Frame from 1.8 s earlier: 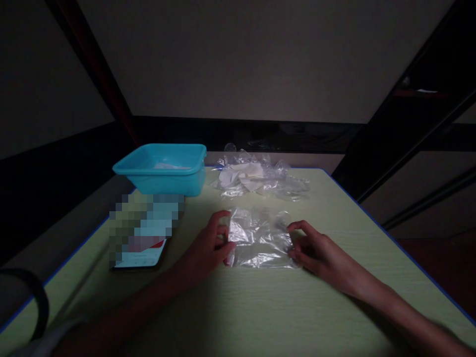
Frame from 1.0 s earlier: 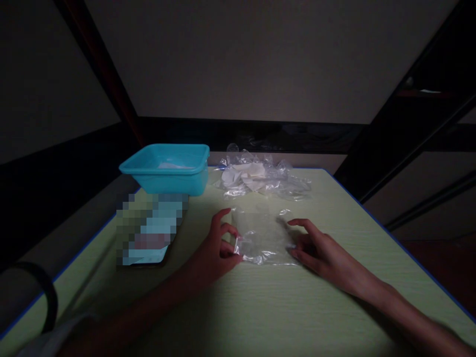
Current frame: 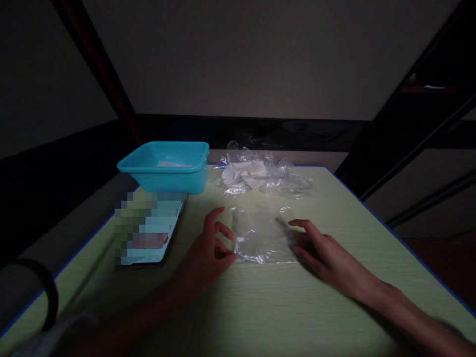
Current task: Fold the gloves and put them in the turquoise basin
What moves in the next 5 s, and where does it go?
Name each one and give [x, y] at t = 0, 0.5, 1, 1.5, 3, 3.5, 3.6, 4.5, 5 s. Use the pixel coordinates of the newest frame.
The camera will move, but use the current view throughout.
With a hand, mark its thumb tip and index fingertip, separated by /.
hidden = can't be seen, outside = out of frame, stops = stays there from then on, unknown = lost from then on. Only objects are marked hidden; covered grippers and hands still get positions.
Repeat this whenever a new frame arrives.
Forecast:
clear plastic disposable glove: [263, 233] [262, 233] [263, 232] [264, 233] [263, 234] [262, 234] [262, 234] [260, 246] [256, 248]
left hand: [234, 255]/[225, 212] [234, 263]/[252, 246] [248, 316]/[265, 256] [239, 217]/[234, 201] [233, 273]/[248, 259] [236, 278]/[245, 265] [237, 277]/[246, 266] [242, 310]/[254, 304] [235, 280]/[245, 244]
right hand: [295, 246]/[286, 228] [288, 254]/[280, 239] [273, 323]/[260, 248] [272, 316]/[257, 250] [275, 323]/[255, 257] unknown

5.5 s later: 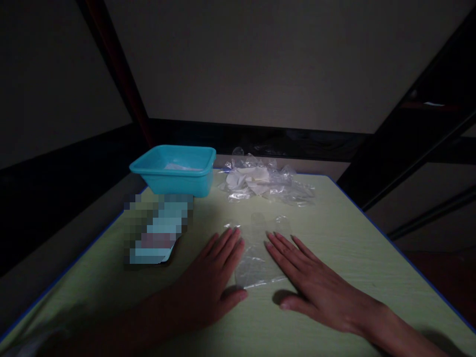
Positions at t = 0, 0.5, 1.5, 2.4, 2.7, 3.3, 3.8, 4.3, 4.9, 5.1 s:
clear plastic disposable glove: [260, 252] [261, 249] [265, 247] [263, 297] [260, 301] [257, 295] [242, 286] [243, 290] [239, 287] [239, 286]
left hand: [240, 290]/[248, 246] [252, 306]/[261, 288] [236, 268]/[245, 270] [238, 253]/[225, 265] [233, 254]/[222, 264] [227, 275]/[231, 241] [222, 251]/[224, 221] [219, 259]/[226, 227] [231, 235]/[231, 215] [221, 225]/[221, 212]
right hand: [277, 306]/[264, 245] [290, 284]/[280, 281] [303, 261]/[290, 261] [284, 262]/[290, 270] [281, 255]/[285, 255] [283, 253]/[289, 253] [282, 281]/[281, 293] [290, 309]/[279, 317] [284, 289]/[272, 287] [269, 286]/[260, 248]

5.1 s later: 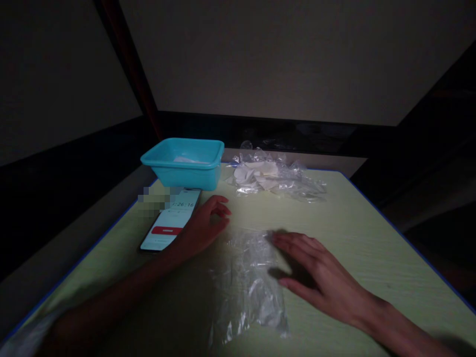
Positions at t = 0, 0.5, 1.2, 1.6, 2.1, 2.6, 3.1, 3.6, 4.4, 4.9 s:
clear plastic disposable glove: [247, 279] [249, 278] [265, 269] stops
left hand: [229, 218]/[229, 205] [228, 217]/[228, 208] [225, 259]/[218, 246] [223, 260]/[215, 245] [267, 289]/[271, 242] [270, 307]/[267, 247] [252, 326]/[256, 247] [241, 264]/[257, 247] [247, 271]/[263, 251] [248, 272]/[263, 252]
right hand: [277, 280]/[268, 242] [276, 325]/[264, 242] unknown

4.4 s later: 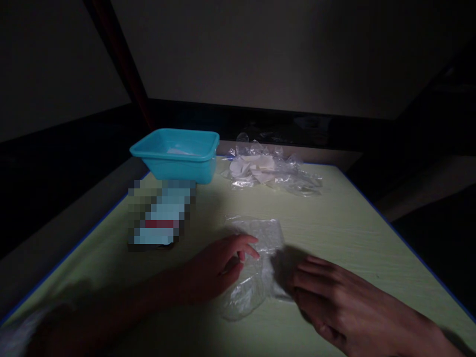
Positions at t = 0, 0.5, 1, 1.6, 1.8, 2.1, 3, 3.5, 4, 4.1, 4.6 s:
clear plastic disposable glove: [259, 265] [259, 262] [257, 262] [254, 255] [256, 254] [262, 257] [263, 245] [260, 244] [262, 241] stops
left hand: [241, 264]/[257, 245] [242, 265]/[257, 246] [245, 262]/[258, 245] [237, 258]/[251, 242] [233, 253]/[247, 240] [227, 258]/[241, 246] [228, 256]/[233, 229] [224, 258]/[234, 221] [227, 253]/[233, 215] [228, 252]/[234, 216] [259, 287]/[268, 242]
right hand: [303, 308]/[302, 317] [303, 286]/[292, 294] [296, 276]/[279, 279] [294, 266]/[281, 269] [294, 267]/[287, 273] [304, 273]/[298, 281] [282, 234]/[293, 244] [285, 233]/[286, 228] stops

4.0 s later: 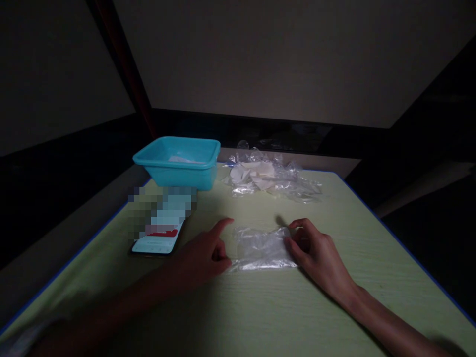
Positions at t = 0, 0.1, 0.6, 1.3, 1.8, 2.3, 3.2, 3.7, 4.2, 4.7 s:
left hand: [229, 261]/[234, 222] [229, 260]/[235, 223] [261, 297]/[270, 249] [261, 300]/[268, 256] [262, 299]/[273, 252] [254, 298]/[266, 253] [257, 318]/[270, 259] [254, 344]/[268, 269] [230, 319]/[252, 262] [223, 235]/[229, 230]
right hand: [288, 238]/[288, 231] [289, 238]/[287, 232] [290, 241]/[286, 233] [269, 264]/[261, 234] [260, 279]/[265, 235] [257, 283]/[263, 236] [258, 284]/[260, 240] [259, 283]/[262, 236] [259, 281]/[263, 235] [279, 272]/[268, 253]

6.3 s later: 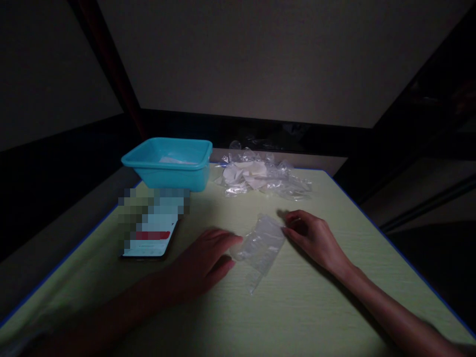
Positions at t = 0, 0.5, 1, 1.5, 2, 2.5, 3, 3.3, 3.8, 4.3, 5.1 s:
clear plastic disposable glove: [260, 247] [262, 247] [261, 246] [244, 293] [237, 294] [235, 282] [240, 265] [242, 256] [240, 257] [240, 255] [247, 252]
left hand: [231, 260]/[243, 244] [226, 250]/[237, 239] [225, 244]/[233, 236] [234, 250]/[238, 228] [238, 247]/[237, 228] [233, 234]/[224, 214] [231, 222]/[225, 216] [236, 239]/[227, 223] [231, 243]/[224, 218] [232, 245]/[224, 218] [230, 244]/[226, 212]
right hand: [285, 228]/[284, 223] [287, 229]/[284, 220] [280, 221]/[286, 209] [255, 254]/[252, 225] [251, 260]/[250, 230] [249, 254]/[250, 231] [246, 261]/[247, 262] [249, 248]/[252, 251] [250, 247]/[253, 249] [250, 250]/[253, 249] [256, 253]/[257, 246]

